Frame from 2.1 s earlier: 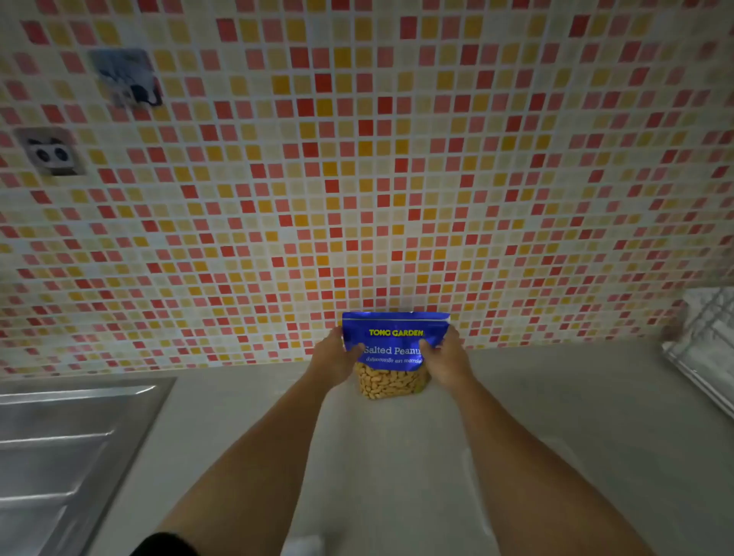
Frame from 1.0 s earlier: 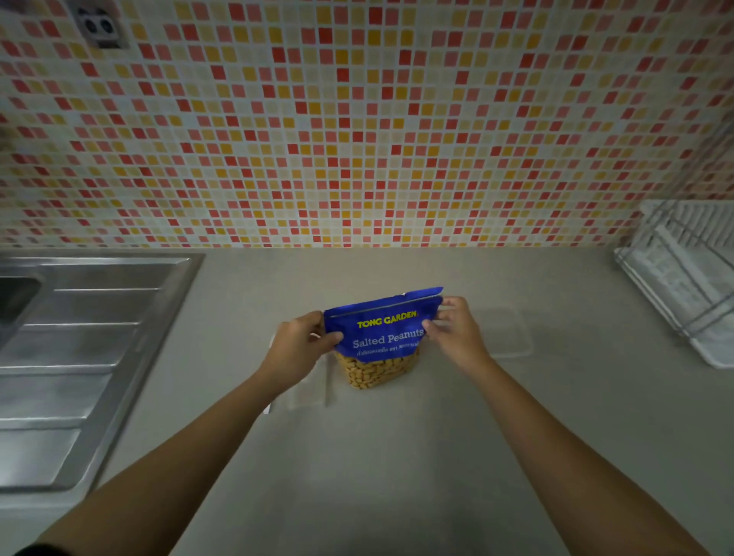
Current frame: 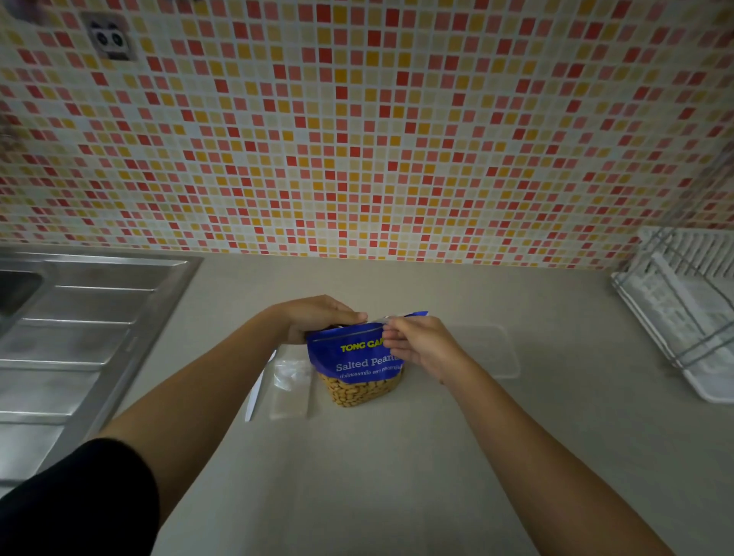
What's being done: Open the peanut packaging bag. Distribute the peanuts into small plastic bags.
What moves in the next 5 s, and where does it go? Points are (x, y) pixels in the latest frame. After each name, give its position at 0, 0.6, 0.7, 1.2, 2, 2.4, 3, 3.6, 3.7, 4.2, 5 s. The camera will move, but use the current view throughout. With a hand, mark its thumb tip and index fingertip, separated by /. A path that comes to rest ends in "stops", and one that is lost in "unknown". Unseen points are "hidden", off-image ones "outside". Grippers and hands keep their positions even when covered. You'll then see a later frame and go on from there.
blue salted peanuts pouch: (359, 362) (360, 362) (361, 363) (363, 361) (369, 350) (372, 352) (370, 333) stops
left hand: (367, 319)/(366, 336) (364, 321)/(368, 331) (363, 322)/(367, 330) (359, 309)/(359, 314) (363, 286)/(362, 286) (330, 332)/(335, 327) (328, 305)/(329, 305) (325, 308)/(326, 304) (322, 313)/(325, 303) (283, 385)/(267, 380) (278, 384)/(274, 390)
right hand: (389, 317)/(383, 328) (385, 312)/(381, 329) (380, 313)/(378, 329) (384, 330)/(382, 335) (387, 349)/(403, 370) (415, 346)/(412, 325) (404, 322)/(408, 321) (403, 322)/(400, 317) (402, 326)/(401, 318) (379, 423)/(401, 401) (375, 431)/(398, 412)

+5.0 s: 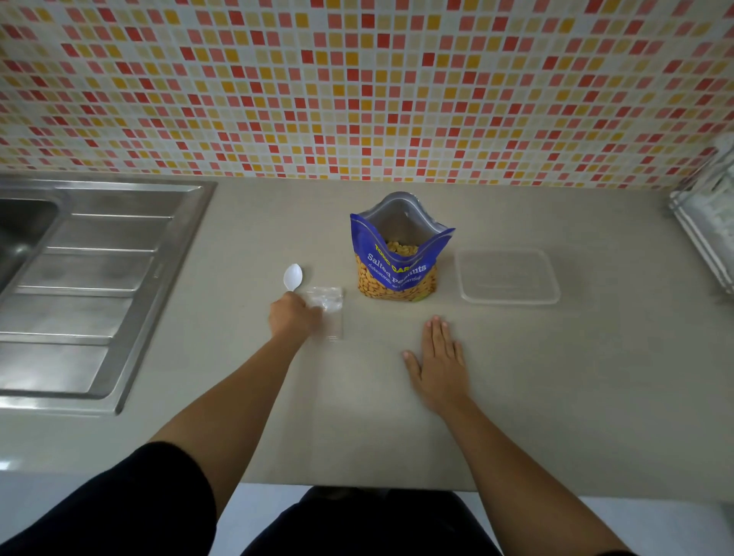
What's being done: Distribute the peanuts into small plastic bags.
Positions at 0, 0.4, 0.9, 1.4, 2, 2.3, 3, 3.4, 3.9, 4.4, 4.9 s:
white plastic spoon: (290, 290) (290, 290) (290, 290) (290, 290) (290, 290) (290, 290) (290, 290) (290, 290) (290, 290) (290, 290) (288, 306)
small clear zip bag: (322, 312) (320, 313) (321, 316) (349, 315) (396, 332) (397, 329) (402, 320) (404, 311) (398, 328) (412, 321) (415, 311)
left hand: (307, 310)/(304, 315) (297, 298)/(299, 302) (299, 305)/(306, 307) (340, 298)/(338, 300) (377, 317)/(380, 317) (379, 318)/(384, 319) (369, 318)/(375, 321) (371, 314)/(372, 315) (386, 323)/(386, 325) (351, 285)/(354, 291) (284, 312)/(275, 324)
right hand: (406, 354)/(428, 337) (407, 351)/(430, 324) (413, 354)/(432, 320) (423, 331)/(429, 323) (415, 337)/(431, 317) (418, 337)/(430, 308) (430, 327)/(443, 303) (433, 329)/(443, 304) (384, 350)/(399, 295) (394, 329)/(403, 298) (400, 318)/(414, 289)

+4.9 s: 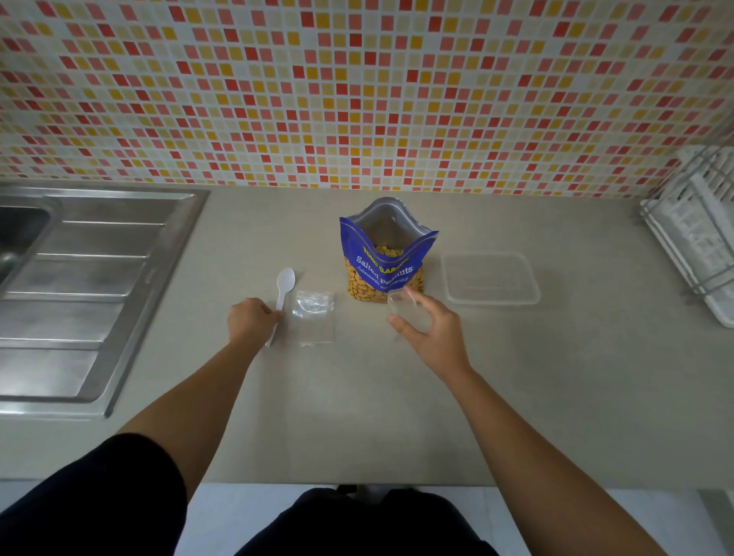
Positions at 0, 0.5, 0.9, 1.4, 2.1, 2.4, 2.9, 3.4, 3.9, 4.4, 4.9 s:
white plastic spoon: (280, 303) (332, 187) (376, 207) (390, 233) (382, 215) (368, 211) (347, 185) (368, 154) (363, 141) (379, 187) (391, 222)
small clear zip bag: (403, 310) (423, 293) (439, 262) (441, 241) (443, 237) (438, 236) (423, 236) (414, 223) (426, 229) (435, 237) (437, 239)
left hand: (275, 314)/(267, 325) (305, 197)/(300, 186) (370, 193)/(369, 200) (384, 211)/(377, 223) (363, 194)/(366, 203) (340, 189)/(346, 195) (317, 163)/(324, 167) (347, 122)/(354, 132) (349, 111)/(351, 120) (387, 210)/(379, 227) (385, 201)/(385, 213)
right hand: (388, 316)/(401, 289) (407, 297)/(423, 271) (419, 266)/(439, 239) (423, 239)/(442, 216) (423, 231)/(442, 206) (418, 231)/(442, 205) (396, 232)/(424, 207) (388, 217)/(415, 194) (407, 218)/(433, 199) (415, 230)/(434, 214) (419, 231)/(436, 216)

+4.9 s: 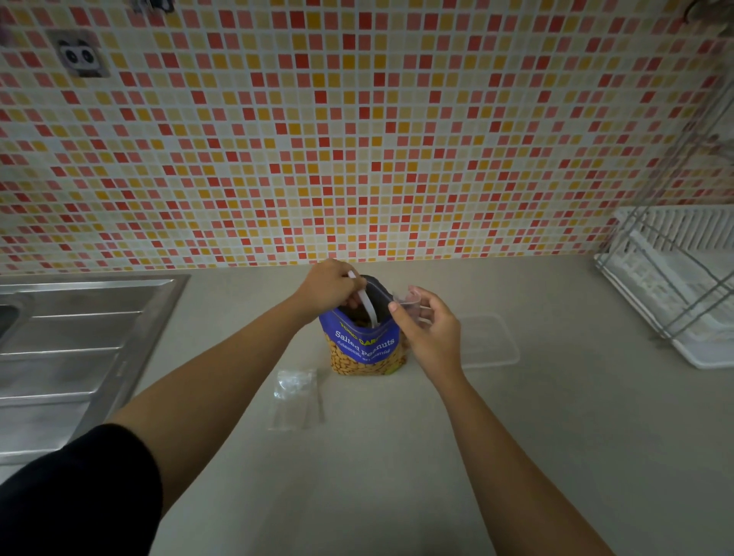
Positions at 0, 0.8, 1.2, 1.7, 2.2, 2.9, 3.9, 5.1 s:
white plastic spoon: (366, 300) (333, 289) (324, 246) (359, 238) (344, 297) hidden (344, 302) (344, 302)
small clear zip bag: (412, 311) (404, 302) (390, 298) (394, 299) (411, 302) (417, 284) (537, 407) (534, 408)
left hand: (360, 277)/(361, 289) (302, 266)/(309, 273) (290, 221)/(297, 225) (353, 197)/(354, 210) (350, 277)/(344, 283) (380, 296)/(383, 282) (531, 420)/(534, 431) (278, 421)/(283, 433)
right hand: (394, 304)/(409, 288) (382, 296)/(405, 275) (370, 299)/(394, 273) (366, 293)/(392, 273) (391, 284)/(416, 269) (407, 257)/(430, 248) (536, 384)/(537, 382) (354, 412)/(355, 404)

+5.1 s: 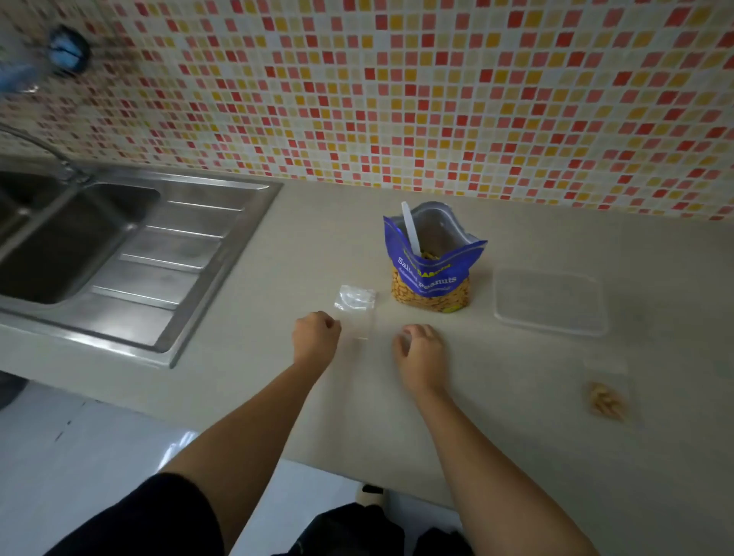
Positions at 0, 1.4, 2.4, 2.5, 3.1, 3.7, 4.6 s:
small clear zip bag: hidden (327, 316) (381, 325) (383, 326) (394, 327) (402, 318) (399, 324)
left hand: (331, 326)/(334, 337) (329, 307)/(325, 305) (361, 307)/(368, 311) (365, 310)/(372, 313) (376, 314)/(386, 308) (385, 306)/(397, 296) (359, 304)/(373, 298)
right hand: (401, 337)/(404, 331) (379, 348)/(404, 329) (398, 341)/(438, 308) (401, 340)/(441, 307) (414, 336)/(451, 300) (411, 331)/(438, 303) (438, 336)/(453, 321)

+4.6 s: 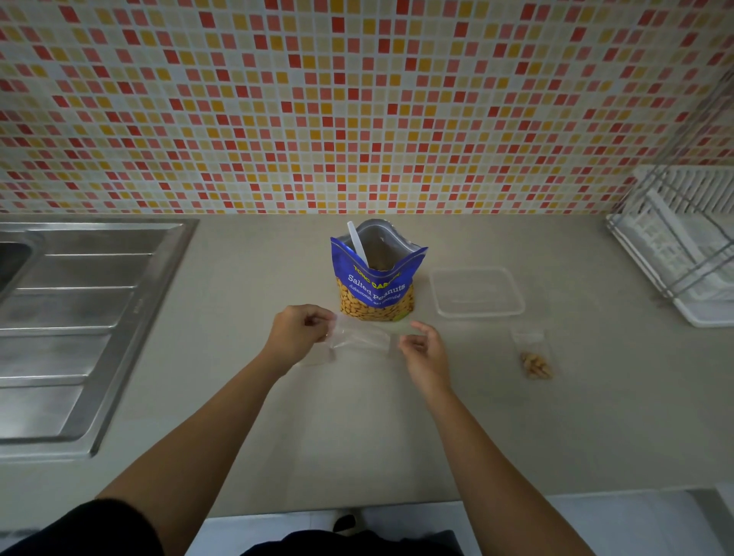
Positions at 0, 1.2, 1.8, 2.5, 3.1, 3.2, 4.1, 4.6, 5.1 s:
white plastic spoon: (358, 244) (358, 244) (372, 243) (377, 246) (349, 237) (341, 232) (349, 194) (352, 202) (367, 173)
small clear zip bag: (362, 338) (385, 319) (402, 304) (395, 300) (410, 267) (406, 261) (391, 240) stops
left hand: (320, 327)/(332, 319) (337, 219)/(325, 218) (379, 221)/(369, 226) (366, 220)/(367, 232) (315, 216)/(323, 221) (308, 213)/(315, 219) (326, 159)/(332, 172) (336, 171)/(339, 183) (360, 126)/(359, 140)
right hand: (400, 342)/(409, 325) (362, 329)/(380, 303) (377, 309)/(400, 285) (371, 303)/(393, 278) (385, 268)/(415, 245) (383, 265)/(414, 241) (370, 241)/(396, 221) (366, 249)/(388, 229) (369, 242)/(395, 223)

